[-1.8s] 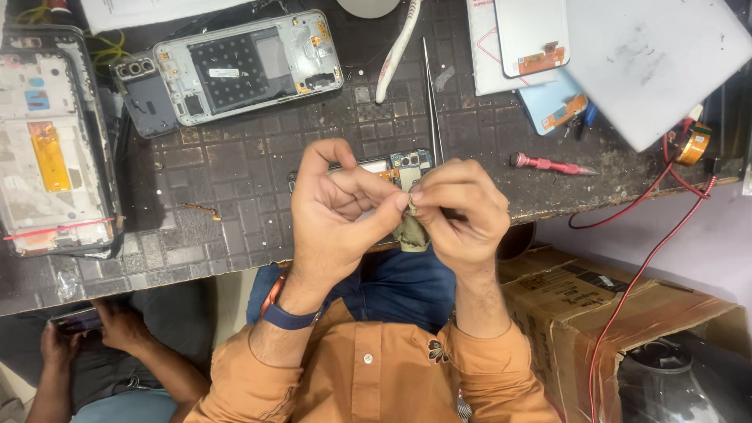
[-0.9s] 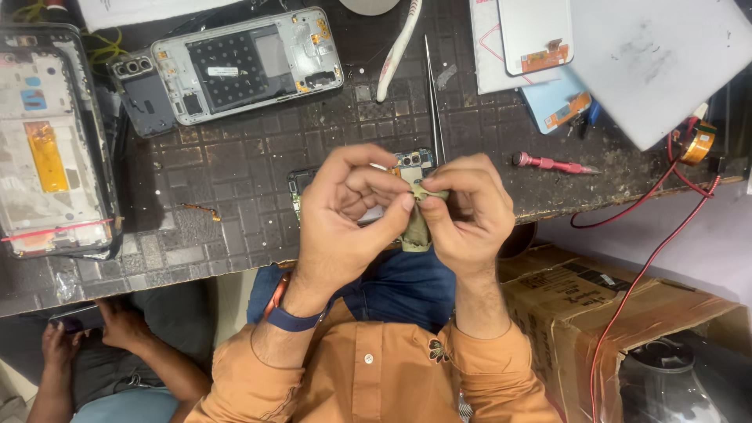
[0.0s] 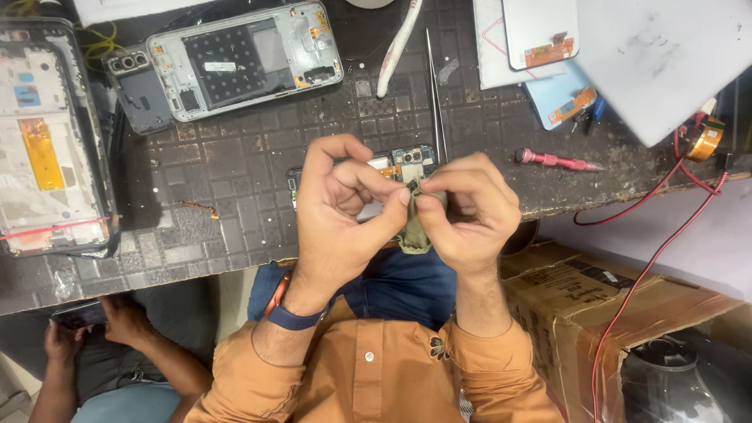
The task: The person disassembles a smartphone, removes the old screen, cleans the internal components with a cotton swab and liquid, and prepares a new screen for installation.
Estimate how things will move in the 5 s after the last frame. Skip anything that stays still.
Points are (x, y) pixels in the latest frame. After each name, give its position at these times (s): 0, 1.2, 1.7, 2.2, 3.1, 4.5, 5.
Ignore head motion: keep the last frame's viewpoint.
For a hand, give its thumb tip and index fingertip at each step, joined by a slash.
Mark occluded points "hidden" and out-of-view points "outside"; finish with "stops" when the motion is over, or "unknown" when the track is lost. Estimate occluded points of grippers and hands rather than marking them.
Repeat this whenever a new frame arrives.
olive green cleaning cloth: (412, 228) (420, 229) (419, 228) (420, 228) (431, 219) (407, 227) (416, 218)
left hand: (404, 194)/(367, 153) (411, 201)/(369, 167) (411, 203)/(369, 168) (412, 204)/(370, 169) (411, 201)/(367, 167) (399, 183)/(350, 164) (403, 189)/(352, 163)
right hand: (421, 192)/(431, 181) (425, 186)/(430, 179) (426, 189)/(430, 182) (424, 188)/(431, 182) (446, 183)/(450, 178) (413, 183)/(421, 176) (433, 183)/(439, 176)

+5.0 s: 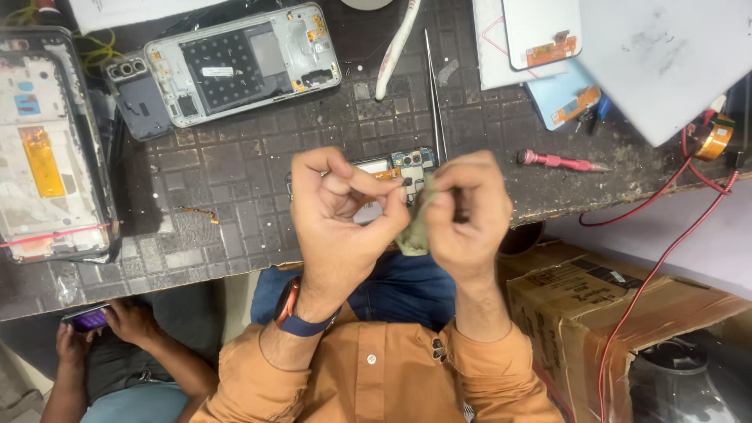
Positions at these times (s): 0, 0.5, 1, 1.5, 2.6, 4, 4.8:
olive green cleaning cloth: (416, 223) (415, 230) (414, 228) (415, 227) (417, 231) (429, 211) (422, 227)
left hand: (402, 195)/(351, 169) (409, 198)/(361, 175) (408, 198)/(361, 179) (409, 201)/(364, 179) (412, 207)/(368, 184) (406, 197)/(358, 177) (418, 209)/(379, 202)
right hand: (433, 188)/(438, 181) (423, 184)/(429, 176) (420, 184)/(427, 176) (422, 186)/(424, 178) (423, 188)/(427, 183) (448, 181)/(450, 175) (428, 188)/(432, 182)

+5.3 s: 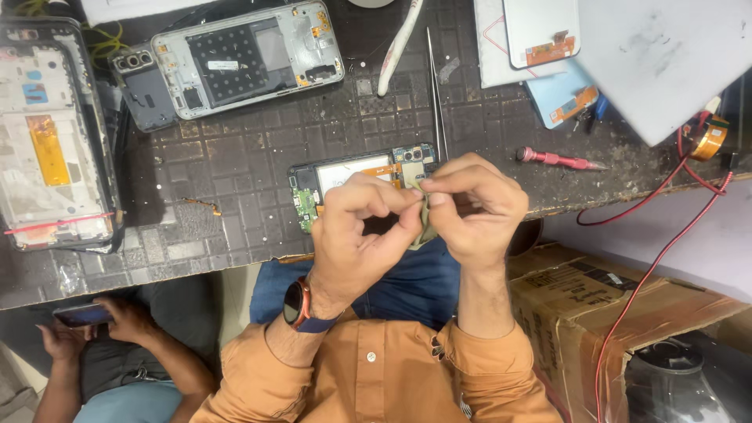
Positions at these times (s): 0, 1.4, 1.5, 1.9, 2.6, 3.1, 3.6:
olive green cleaning cloth: (423, 220) (421, 217) (422, 217) (423, 223) (419, 215) (441, 205) (537, 135)
left hand: (417, 206)/(376, 200) (410, 203)/(364, 174) (411, 202)/(364, 176) (416, 205)/(368, 174) (406, 198)/(359, 161) (413, 205)/(366, 167) (392, 194)/(346, 154)
right hand: (430, 187)/(431, 182) (425, 190)/(430, 182) (425, 189)/(431, 181) (427, 193)/(432, 188) (426, 191)/(438, 179) (474, 184)/(464, 176) (599, 100)/(586, 105)

